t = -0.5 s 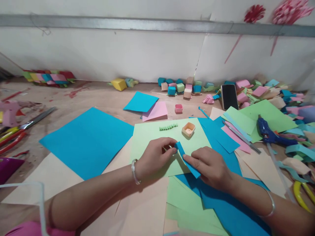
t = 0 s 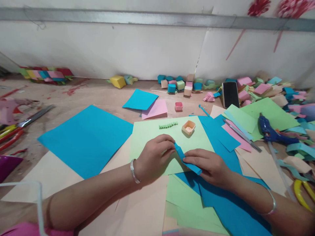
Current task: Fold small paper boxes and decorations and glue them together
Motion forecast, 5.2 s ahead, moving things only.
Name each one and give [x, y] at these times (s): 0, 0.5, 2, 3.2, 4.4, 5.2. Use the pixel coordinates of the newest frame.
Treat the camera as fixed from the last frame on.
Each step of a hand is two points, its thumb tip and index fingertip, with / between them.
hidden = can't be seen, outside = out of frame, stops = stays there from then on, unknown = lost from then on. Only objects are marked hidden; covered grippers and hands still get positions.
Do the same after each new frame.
folded blue paper strip: [186, 161] [186, 164] [181, 161] [184, 154] [184, 155] [187, 158]
left hand: [174, 148]/[176, 152] [176, 151]/[181, 150] [183, 156]/[183, 153] [180, 151]/[183, 150] [179, 153]/[181, 141] [181, 155]/[183, 162]
right hand: [198, 164]/[184, 161] [194, 161]/[183, 163] [187, 167]/[184, 163] [191, 161]/[189, 158] [192, 159]/[187, 157] [193, 159]/[193, 165]

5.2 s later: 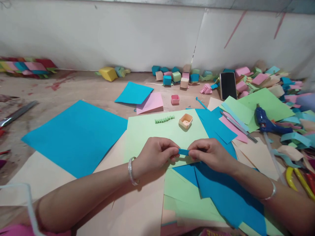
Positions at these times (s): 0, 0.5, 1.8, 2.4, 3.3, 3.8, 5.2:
folded blue paper strip: [184, 152] [186, 151] [186, 150] [179, 119] hidden [165, 128] [174, 127]
left hand: [178, 150]/[180, 156] [179, 153]/[182, 158] [180, 154]/[184, 153] [177, 126]/[177, 123] [249, 157]/[253, 161] [165, 134]/[159, 119] [172, 131]/[176, 128]
right hand: [190, 153]/[190, 159] [193, 151]/[190, 153] [192, 150]/[190, 152] [185, 121]/[182, 123] unknown

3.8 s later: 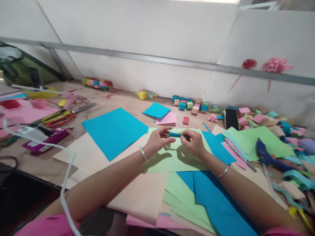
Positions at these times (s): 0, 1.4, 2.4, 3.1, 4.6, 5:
folded blue paper strip: [176, 135] [182, 137] [181, 135] [181, 136] [180, 138] [181, 140]
left hand: [175, 139]/[173, 128] [181, 139]/[184, 139] [179, 142]/[184, 139] [180, 137]/[185, 137] [178, 134]/[182, 133] [180, 137]/[184, 136]
right hand: [183, 137]/[182, 139] [186, 138]/[186, 141] [186, 140]/[180, 132] [184, 139]/[181, 135] [185, 138]/[183, 137] [183, 138]/[184, 136]

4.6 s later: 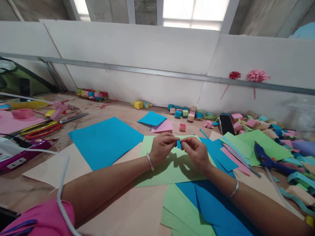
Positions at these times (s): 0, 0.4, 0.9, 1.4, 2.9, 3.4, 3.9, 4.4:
left hand: [177, 140]/[180, 139] [179, 143]/[182, 141] [180, 144]/[182, 143] [181, 144]/[183, 144] [184, 143]/[181, 150] [185, 146]/[185, 149] [185, 149]/[183, 150] [176, 144]/[175, 148]
right hand: [183, 143]/[181, 143] [182, 143]/[183, 141] [181, 143]/[181, 143] [182, 143]/[182, 143] [184, 141]/[186, 148] [185, 142]/[186, 147] [186, 141]/[186, 145] [183, 142]/[181, 144]

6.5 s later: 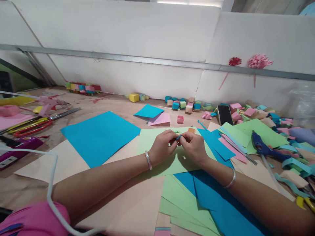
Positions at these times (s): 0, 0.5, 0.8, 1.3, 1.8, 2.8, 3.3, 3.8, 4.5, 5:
left hand: [177, 140]/[180, 140] [176, 138]/[179, 138] [175, 136]/[179, 135] [175, 138]/[177, 137] [177, 144]/[178, 141] [176, 138]/[177, 134] [178, 136]/[177, 135] [176, 133]/[177, 134] [178, 136]/[175, 135] [180, 137]/[175, 135]
right hand: [181, 137]/[178, 141] [181, 140]/[173, 137] [181, 136]/[173, 135] [179, 141]/[173, 138] [181, 142]/[175, 141] [179, 141]/[176, 138] [179, 137]/[179, 139] [180, 135]/[181, 142] [179, 136]/[178, 139] [178, 137]/[177, 139]

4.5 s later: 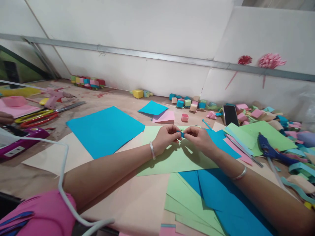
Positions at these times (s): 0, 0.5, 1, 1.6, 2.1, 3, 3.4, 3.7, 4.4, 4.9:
right hand: [184, 134]/[183, 137] [184, 135]/[183, 137] [182, 137]/[183, 137] [182, 136]/[184, 137] [184, 133]/[183, 131] [185, 136]/[185, 135] [185, 135]/[185, 137] [184, 136]/[184, 134] [190, 130]/[188, 125] [186, 134]/[185, 132]

